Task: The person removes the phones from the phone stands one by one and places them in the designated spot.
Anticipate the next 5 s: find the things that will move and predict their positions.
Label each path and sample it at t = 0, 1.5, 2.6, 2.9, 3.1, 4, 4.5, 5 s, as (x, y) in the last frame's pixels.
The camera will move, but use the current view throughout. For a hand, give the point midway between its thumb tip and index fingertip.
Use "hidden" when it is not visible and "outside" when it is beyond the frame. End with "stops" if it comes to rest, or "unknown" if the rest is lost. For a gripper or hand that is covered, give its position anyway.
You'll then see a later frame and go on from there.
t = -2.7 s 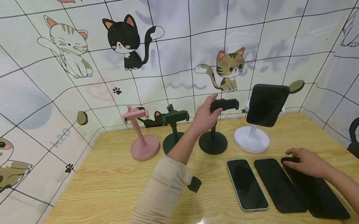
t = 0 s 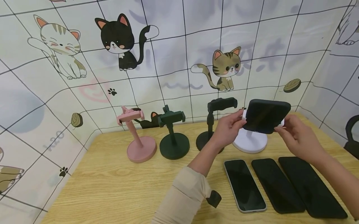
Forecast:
white phone stand: (250, 136) (211, 162) (192, 172) stops
black smartphone with dark case: (266, 116) (224, 127) (201, 151) stops
left hand: (247, 116) (208, 135) (186, 159) (186, 160) (186, 160) (186, 160) (187, 160) (186, 153)
right hand: (279, 124) (238, 135) (214, 152) (214, 153) (214, 154) (214, 154) (214, 154) (216, 147)

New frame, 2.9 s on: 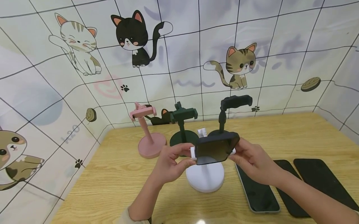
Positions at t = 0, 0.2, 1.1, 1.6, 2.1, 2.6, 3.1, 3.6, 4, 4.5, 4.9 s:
white phone stand: (205, 169) (205, 169) (205, 170) (204, 170) (204, 170) (203, 170) (198, 173) (198, 174) (198, 174) (199, 175) (191, 170)
black smartphone with dark case: (216, 149) (216, 149) (216, 149) (217, 149) (217, 149) (216, 150) (210, 148) (209, 147) (209, 147) (207, 148) (207, 158)
left hand: (199, 157) (198, 157) (198, 157) (199, 157) (199, 149) (208, 144) (209, 151) (209, 153) stops
right hand: (228, 151) (227, 152) (228, 152) (228, 152) (230, 145) (207, 146) (203, 141) (203, 142) (202, 142) (200, 141) (200, 152)

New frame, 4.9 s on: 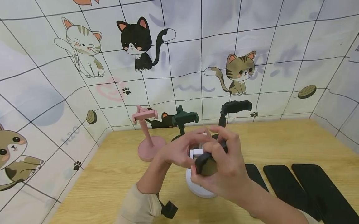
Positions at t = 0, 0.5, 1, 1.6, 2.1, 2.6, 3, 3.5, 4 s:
white phone stand: (193, 173) (195, 175) (195, 175) (195, 175) (194, 171) (201, 170) (205, 169) (207, 169) hidden
black smartphone with dark case: (209, 161) (215, 158) (215, 158) (216, 159) (214, 164) (219, 169) (225, 173) (232, 180) hidden
left hand: (212, 157) (214, 158) (213, 157) (215, 157) (216, 154) (219, 152) stops
right hand: (203, 154) (205, 153) (204, 153) (205, 153) (203, 162) (209, 168) (214, 172) (222, 175) unknown

